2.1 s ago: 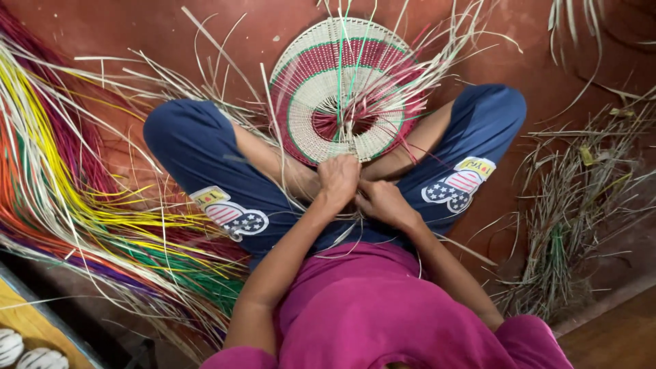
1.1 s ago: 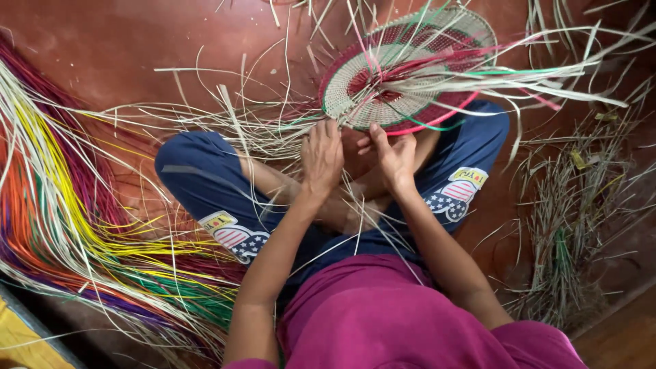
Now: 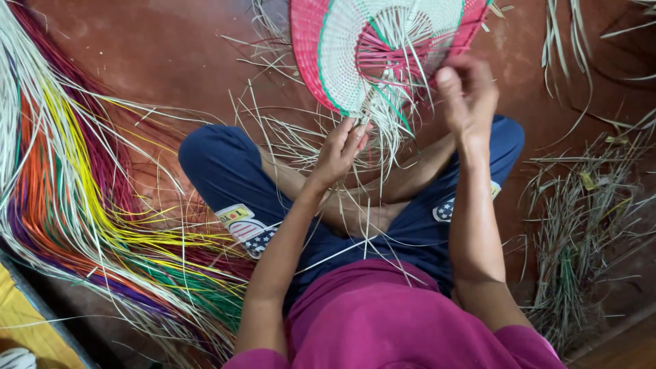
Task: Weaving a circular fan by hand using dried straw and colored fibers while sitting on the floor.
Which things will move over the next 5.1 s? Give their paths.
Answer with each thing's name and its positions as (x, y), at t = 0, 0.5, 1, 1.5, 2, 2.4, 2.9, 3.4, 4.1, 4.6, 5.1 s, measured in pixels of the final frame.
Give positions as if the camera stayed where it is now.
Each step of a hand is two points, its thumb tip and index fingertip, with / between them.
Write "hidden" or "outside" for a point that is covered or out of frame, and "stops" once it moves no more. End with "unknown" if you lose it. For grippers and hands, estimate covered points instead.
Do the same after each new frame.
round woven straw fan, pink and cream: (387, 36) (403, 39) (411, 29) (411, 23) (418, 23) (416, 29) (419, 39) (382, 71) (237, 76) (273, 73) hidden
left hand: (361, 131)/(366, 133) (364, 131)/(366, 125) (362, 128)/(362, 121) (361, 126)/(362, 116) (355, 128)/(355, 125) (352, 129)/(353, 126) (347, 131)/(349, 134) (313, 148)/(309, 155) (305, 187)/(302, 160) (315, 263)/(316, 266) (266, 261)/(286, 235)
right hand: (442, 74)/(446, 64) (380, 91)/(391, 106) (393, 90)/(398, 91) (370, 90)/(382, 83) (396, 82)/(402, 96) (391, 90)/(395, 102) (417, 86)/(418, 95) (564, 26)/(503, 32) (391, 125)/(389, 104) unknown

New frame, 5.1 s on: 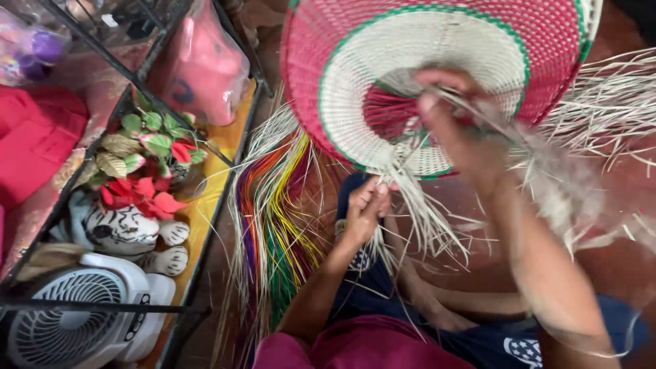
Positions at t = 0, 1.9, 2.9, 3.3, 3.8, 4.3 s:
round woven straw fan, pink and cream: (436, 67) (468, 93) (523, 173) (509, 175) (498, 183) (502, 186)
left hand: (383, 187)/(395, 191) (392, 179)/(400, 179) (458, 203)/(463, 217) (461, 215)/(465, 221) (466, 225)/(461, 231) (457, 228)/(453, 238)
right hand: (421, 101)/(417, 82) (450, 176)/(555, 59) unknown

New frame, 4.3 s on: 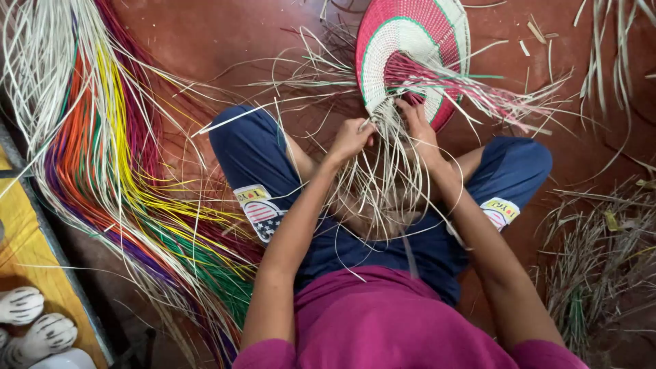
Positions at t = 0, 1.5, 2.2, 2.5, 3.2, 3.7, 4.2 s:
round woven straw fan, pink and cream: (413, 56) (432, 63) (429, 68) (428, 70) (410, 67) (408, 75) (411, 65)
left hand: (375, 129)/(374, 142) (379, 132)/(379, 117) (375, 135)/(376, 122) (375, 135)/(375, 122) (371, 132)/(368, 118) (375, 129)/(371, 130) (380, 120)/(381, 126)
right hand: (390, 136)/(396, 102) (412, 97)/(418, 101) (416, 98)/(423, 95) (412, 103)/(420, 102) (407, 114)/(418, 104) (379, 130)/(378, 122) (453, 66)/(450, 82)

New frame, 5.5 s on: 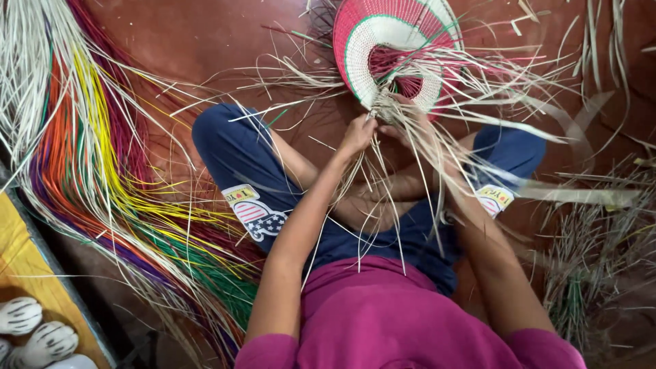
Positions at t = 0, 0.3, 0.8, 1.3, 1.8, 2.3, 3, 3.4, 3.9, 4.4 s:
round woven straw fan, pink and cream: (397, 51) (392, 49) (401, 59) (386, 58) stops
left hand: (375, 120)/(376, 126) (375, 120)/(378, 125) (337, 60)/(359, 67) (293, 45)/(275, 45) (365, 170)/(358, 170) (365, 106)/(372, 89) (405, 77)/(404, 83) (391, 122)/(399, 91) (326, 86)/(335, 83) (338, 89)/(308, 76)
right hand: (384, 133)/(393, 96) (386, 116)/(397, 80) (401, 104)/(394, 124) (389, 100)/(384, 120) (394, 99)/(383, 116) (388, 105)/(385, 104) (380, 114)/(380, 104) (395, 112)/(389, 114) (398, 97)/(391, 110) (404, 95)/(391, 110)

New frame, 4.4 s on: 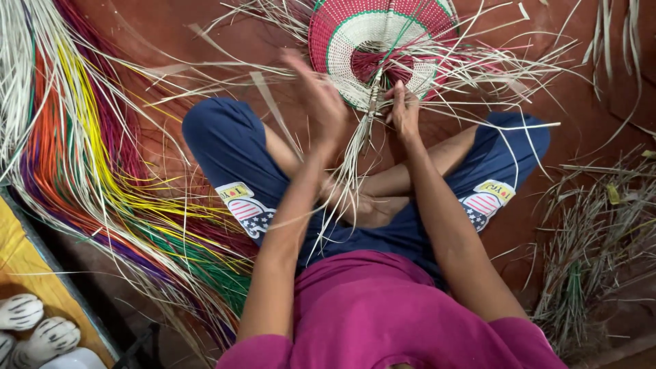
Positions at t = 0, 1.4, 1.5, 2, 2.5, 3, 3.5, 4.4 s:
left hand: (328, 78)/(295, 64) (381, 164)/(382, 131) (384, 158)/(386, 132) (364, 104)/(362, 101) (369, 96)/(359, 98) (365, 98)/(363, 94) (366, 93)/(366, 94) (364, 103)/(363, 102)
right hand: (400, 82)/(387, 98) (407, 103)/(398, 86) (386, 93)/(386, 85) (378, 95)/(379, 86) (376, 74)/(374, 74) (375, 81)/(382, 84) (384, 98)/(383, 95) (387, 105)/(385, 106)

